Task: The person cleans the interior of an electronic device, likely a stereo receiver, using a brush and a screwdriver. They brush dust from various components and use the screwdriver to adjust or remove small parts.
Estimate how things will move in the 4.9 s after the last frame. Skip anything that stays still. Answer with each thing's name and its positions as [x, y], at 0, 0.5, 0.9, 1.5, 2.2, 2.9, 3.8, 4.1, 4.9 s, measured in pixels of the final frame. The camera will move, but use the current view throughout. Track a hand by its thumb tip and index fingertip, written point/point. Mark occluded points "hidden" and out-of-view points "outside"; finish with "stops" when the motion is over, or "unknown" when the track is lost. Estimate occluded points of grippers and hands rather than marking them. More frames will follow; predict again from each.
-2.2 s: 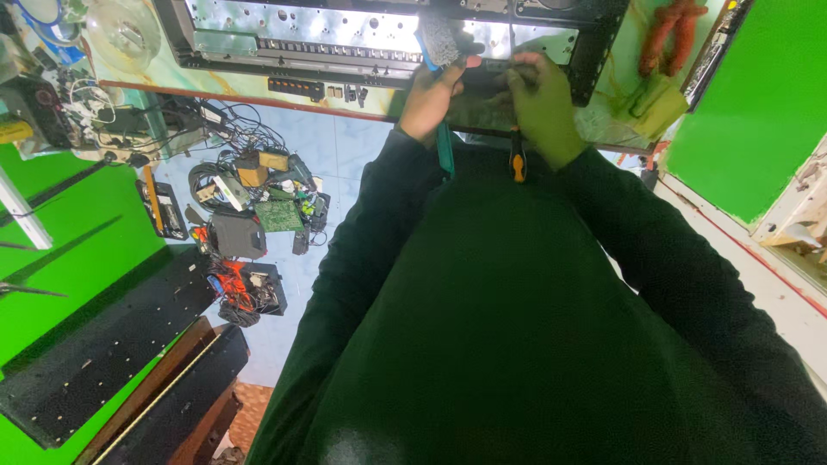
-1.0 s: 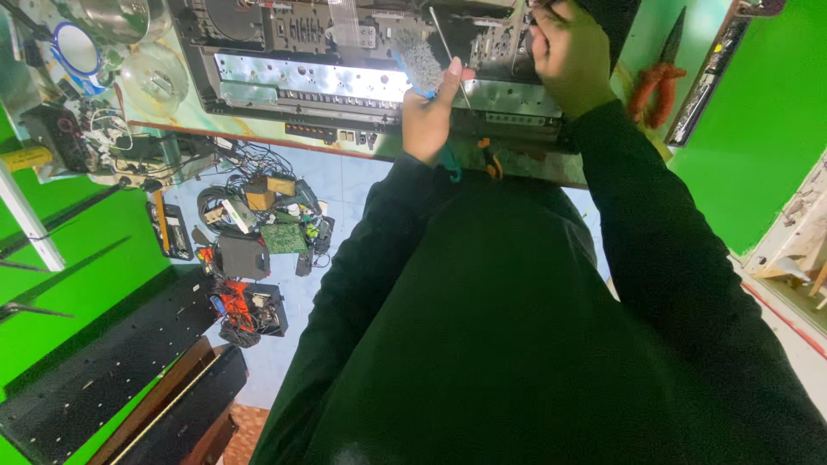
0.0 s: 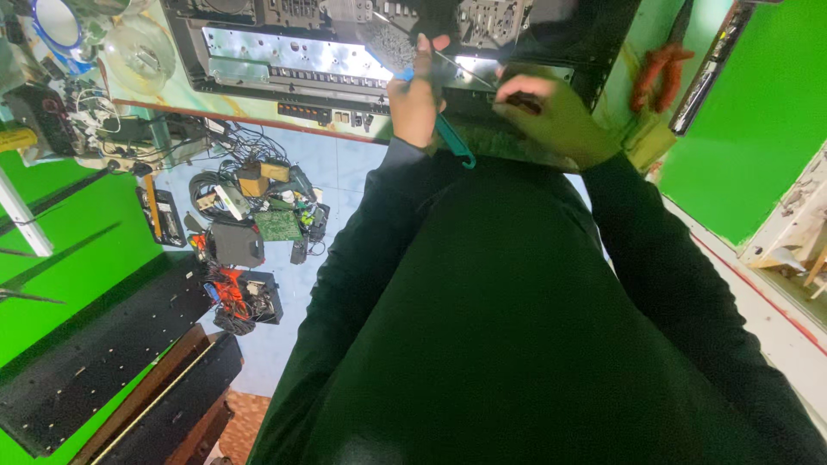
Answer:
blue-handled brush with grey bristles: [416, 90] [404, 86] [449, 95] [457, 89] [457, 82] [451, 75] [324, 157] [271, 195] [250, 160]
orange and black screwdriver: [481, 80] [506, 87] [499, 97] stops
small black plastic button piece: hidden hidden hidden hidden hidden [518, 41] [359, 158] [291, 202] [300, 150]
left hand: [421, 42]/[444, 41] [409, 64]/[419, 64] [472, 69]/[484, 76] [495, 74]/[485, 69] [492, 60]/[487, 50] [482, 63]/[482, 52] [357, 158]/[362, 146] [298, 201]/[302, 191] [265, 152]/[278, 152]
right hand: [500, 110]/[499, 106] [519, 109]/[520, 102] [505, 94]/[503, 90] [506, 77]/[505, 70] [535, 27]/[528, 6] [519, 46]/[520, 42] [371, 155]/[367, 142] [299, 207]/[301, 194] [308, 147]/[311, 141]

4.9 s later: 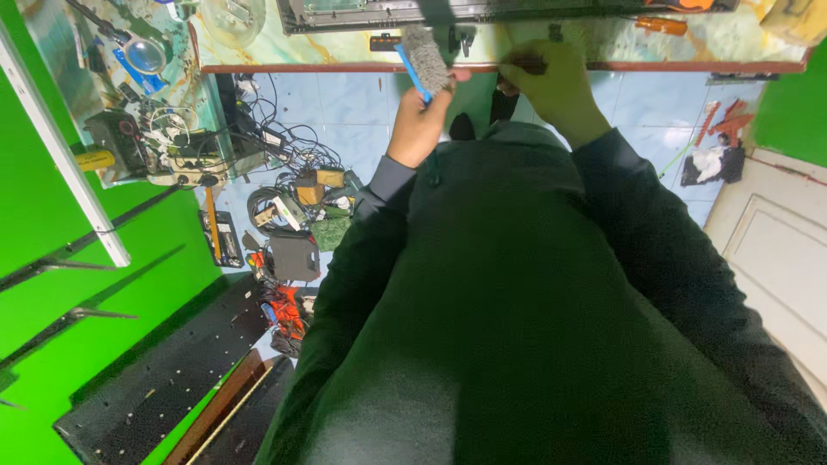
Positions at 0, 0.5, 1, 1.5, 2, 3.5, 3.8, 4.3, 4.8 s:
blue-handled brush with grey bristles: [428, 103] [390, 69] [355, 31] [367, 19] [425, 37] [433, 25] [433, 18] [436, 13] [430, 31]
small black plastic button piece: [500, 72] [468, 46] [460, 20] [490, 1] stops
left hand: [448, 89]/[457, 91] [406, 49]/[423, 59] [373, 3]/[391, 33] outside [441, 28]/[448, 28] [462, 18]/[473, 10] [468, 9]/[472, 7] outside/[467, 18] [451, 36]/[446, 21]
right hand: [506, 69]/[505, 65] [473, 44]/[480, 37] [471, 18]/[469, 17] [483, 9]/[486, 4] [447, 35]/outside [479, 26]/outside [478, 20]/outside [494, 11]/outside [493, 33]/[505, 15]

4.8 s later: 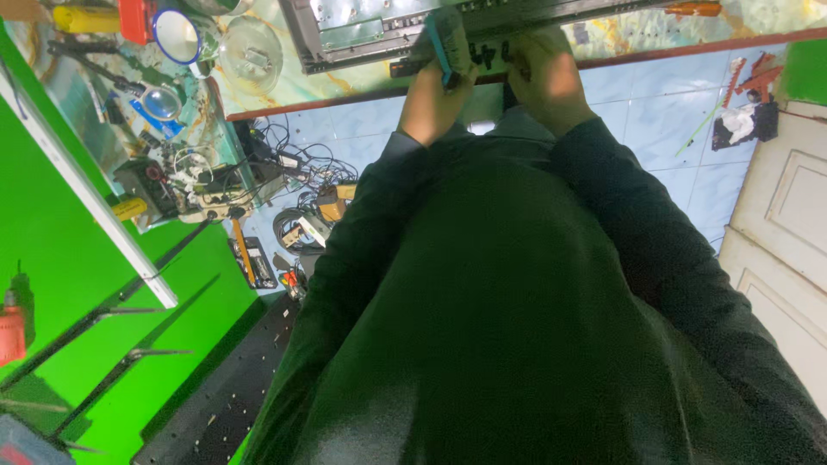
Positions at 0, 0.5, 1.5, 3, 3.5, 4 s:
blue-handled brush with grey bristles: [448, 78] [466, 77] [594, 65] [427, 52] outside outside
left hand: [470, 80]/[463, 65] [479, 89]/[477, 75] [635, 48]/[620, 48] [449, 31]/[453, 34] outside outside
right hand: [510, 68]/[521, 49] [525, 57]/[531, 44] [711, 19]/[719, 25] outside outside outside

